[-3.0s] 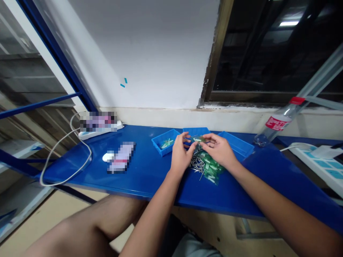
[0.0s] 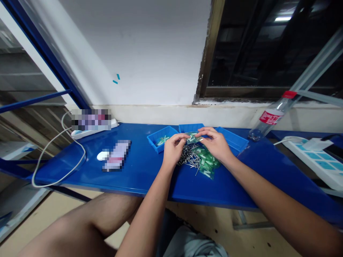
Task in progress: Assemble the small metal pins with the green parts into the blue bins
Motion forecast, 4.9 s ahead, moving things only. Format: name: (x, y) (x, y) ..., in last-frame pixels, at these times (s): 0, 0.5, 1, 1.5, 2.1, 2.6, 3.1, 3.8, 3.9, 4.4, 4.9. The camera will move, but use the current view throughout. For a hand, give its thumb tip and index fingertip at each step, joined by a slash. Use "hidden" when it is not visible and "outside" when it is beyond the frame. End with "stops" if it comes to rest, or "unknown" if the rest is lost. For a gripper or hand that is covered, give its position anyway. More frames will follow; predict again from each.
small clear bag of green parts: (192, 138) (188, 136) hidden hidden (164, 139) stops
left hand: (185, 139)/(190, 138) (194, 141)/(195, 136) (175, 140)/(180, 131) (179, 142)/(186, 137) (190, 145)/(199, 139) (192, 142)/(200, 134) (192, 140)/(195, 136) (195, 142)/(197, 132) (196, 141)/(199, 134) (196, 141)/(195, 135) (193, 142)/(191, 141)
right hand: (200, 139)/(197, 137) (197, 139)/(192, 140) (194, 145)/(190, 145) (191, 154)/(188, 154) (193, 150)/(188, 151) (194, 147)/(187, 145) (201, 135)/(192, 133) (198, 138)/(196, 138) (198, 138)/(196, 137) (198, 139)/(195, 139) (196, 141)/(193, 139)

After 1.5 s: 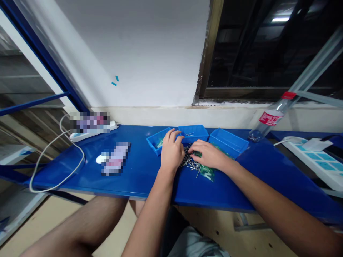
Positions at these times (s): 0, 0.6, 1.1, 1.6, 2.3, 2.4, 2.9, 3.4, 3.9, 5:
small metal pin: hidden hidden hidden (193, 136) (194, 139) (195, 139) (195, 140) (192, 142) (192, 140) (192, 144)
left hand: (179, 144)/(186, 139) (190, 147)/(199, 141) (192, 144)/(200, 136) (192, 142)/(196, 138) (195, 144)/(198, 134) (196, 143)/(199, 136) (196, 143)/(195, 137) (193, 144)/(191, 143) (192, 142)/(190, 138) (193, 146)/(190, 131)
right hand: (191, 155)/(189, 156) (194, 152)/(188, 152) (195, 149)/(187, 147) (201, 137)/(192, 134) (198, 140)/(197, 140) (198, 140)/(196, 139) (198, 141)/(195, 141) (196, 143)/(193, 141) (197, 142)/(193, 138) (195, 143)/(193, 143)

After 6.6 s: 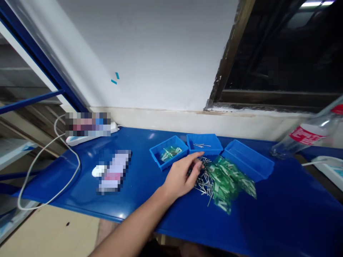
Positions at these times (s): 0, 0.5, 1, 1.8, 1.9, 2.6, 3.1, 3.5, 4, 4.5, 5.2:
left hand: (199, 167)/(204, 155) (192, 164)/(199, 155) (199, 170)/(202, 171) (214, 162)/(204, 172) (219, 157)/(209, 167) (210, 156)/(202, 163) (217, 158)/(217, 156) (213, 159)/(212, 149) (211, 162)/(220, 148) (215, 159)/(214, 154) (208, 161)/(211, 150)

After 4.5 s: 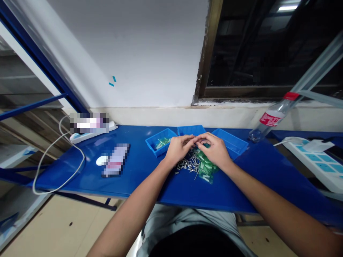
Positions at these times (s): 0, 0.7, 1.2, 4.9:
left hand: (196, 141)/(197, 138) (193, 144)/(194, 135) (189, 137)/(191, 133) (165, 226)/(166, 230)
right hand: (198, 143)/(196, 141) (197, 145)/(193, 142) (221, 137)/(224, 139) (227, 185)/(215, 178)

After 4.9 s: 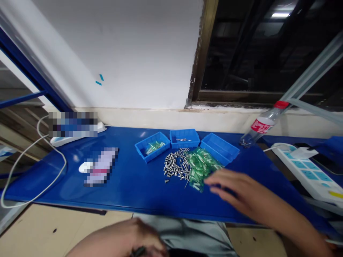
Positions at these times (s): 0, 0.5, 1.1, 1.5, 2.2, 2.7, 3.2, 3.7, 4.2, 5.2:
small clear bag of green parts: hidden hidden (192, 145) (190, 143) (192, 142) (188, 143) (190, 141) (185, 141) (174, 143) (155, 147)
left hand: (149, 250)/(151, 252) (186, 138)/(188, 142) (185, 148)/(185, 136) (191, 154)/(192, 144) (187, 147)/(188, 144) (186, 147)/(185, 140) (182, 145)/(187, 146) (182, 145)/(187, 141) (158, 138)/(160, 138) (183, 151)/(188, 150)
right hand: (217, 198)/(205, 191) (192, 160)/(191, 161) (196, 142)/(198, 141) (193, 148)/(193, 145) (193, 147)/(197, 143) (192, 146)/(196, 139) (195, 147)/(193, 148) (196, 150)/(191, 153) (188, 160)/(183, 160) (187, 166)/(180, 168)

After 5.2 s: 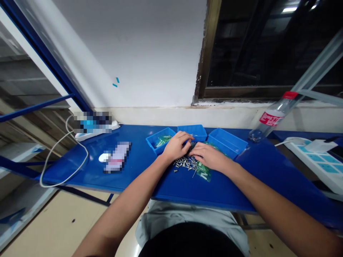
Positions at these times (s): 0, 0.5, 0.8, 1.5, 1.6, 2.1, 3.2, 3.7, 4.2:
left hand: (190, 142)/(195, 141) (191, 143)/(195, 143) (191, 143)/(195, 142) (192, 140)/(195, 138) (194, 141)/(196, 139) (194, 141)/(190, 139) (196, 142)/(196, 138) (194, 148)/(196, 135) (193, 140)/(194, 138)
right hand: (194, 157)/(188, 158) (193, 156)/(192, 158) (192, 156)/(192, 159) (199, 141)/(198, 140) (199, 142)/(197, 142) (197, 140)/(197, 137) (197, 143)/(195, 142) stops

